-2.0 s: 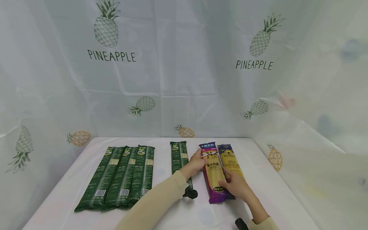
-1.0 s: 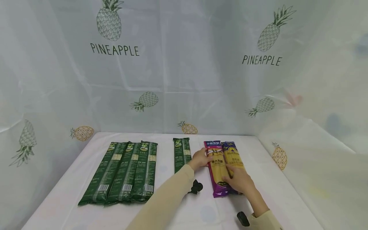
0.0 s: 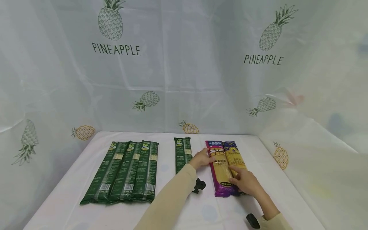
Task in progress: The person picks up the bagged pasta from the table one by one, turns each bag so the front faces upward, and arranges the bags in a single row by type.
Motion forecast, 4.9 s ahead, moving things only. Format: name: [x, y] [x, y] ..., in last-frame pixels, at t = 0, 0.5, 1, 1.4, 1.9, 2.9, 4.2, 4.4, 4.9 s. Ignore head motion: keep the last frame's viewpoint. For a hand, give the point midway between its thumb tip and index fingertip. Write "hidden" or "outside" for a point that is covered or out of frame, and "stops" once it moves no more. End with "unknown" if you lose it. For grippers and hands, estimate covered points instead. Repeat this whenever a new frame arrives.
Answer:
left hand: [214, 155] [214, 154] [214, 155] [209, 156] [191, 145] [181, 146] stops
right hand: [232, 176] [231, 176] [231, 178] [232, 179] [223, 176] [189, 172] stops

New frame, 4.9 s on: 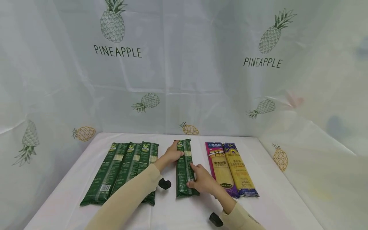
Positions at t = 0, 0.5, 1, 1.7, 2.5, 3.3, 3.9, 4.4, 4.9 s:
left hand: [181, 147] [183, 140] [183, 140] [183, 144] [184, 145] stops
right hand: [189, 175] [192, 173] [197, 177] [195, 178] [192, 178] [194, 177] [194, 177] [193, 178] [192, 174]

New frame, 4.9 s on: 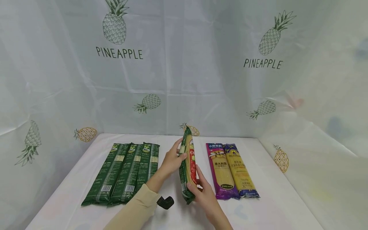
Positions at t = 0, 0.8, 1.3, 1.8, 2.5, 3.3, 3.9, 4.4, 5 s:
green pasta bag with red label: [188, 165] [190, 167] [190, 168] [190, 168] [187, 169] [196, 170] [204, 167] stops
left hand: [186, 147] [184, 148] [186, 148] [187, 148] [183, 148] [191, 151] [197, 150] [198, 154] [197, 154]
right hand: [193, 174] [195, 175] [194, 176] [193, 177] [198, 176] [203, 176] [211, 171] [210, 173] [209, 174]

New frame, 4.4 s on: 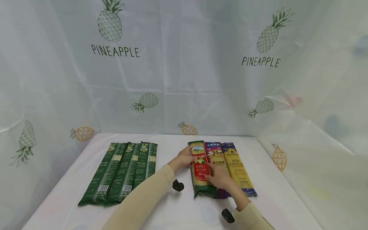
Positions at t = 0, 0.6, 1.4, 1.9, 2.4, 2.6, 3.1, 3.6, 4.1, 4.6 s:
left hand: [196, 153] [195, 153] [197, 153] [197, 154] [196, 154] [196, 154] [190, 155] [167, 143] [144, 147] [141, 152]
right hand: [208, 172] [207, 173] [205, 174] [205, 177] [204, 178] [204, 178] [204, 177] [192, 172] [167, 171] [151, 175]

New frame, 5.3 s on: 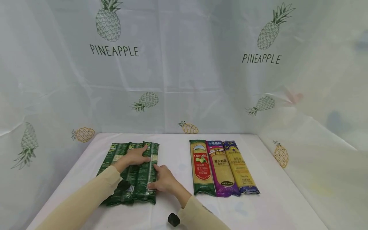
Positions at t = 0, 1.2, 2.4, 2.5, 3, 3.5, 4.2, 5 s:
green pasta bag with red label: [147, 172] [174, 167] [182, 165] stops
left hand: [147, 153] [172, 142] [181, 147] [180, 147] [178, 146] stops
right hand: [150, 177] [184, 169] [187, 169] [187, 169] [187, 167] [188, 169] [187, 170] [189, 167]

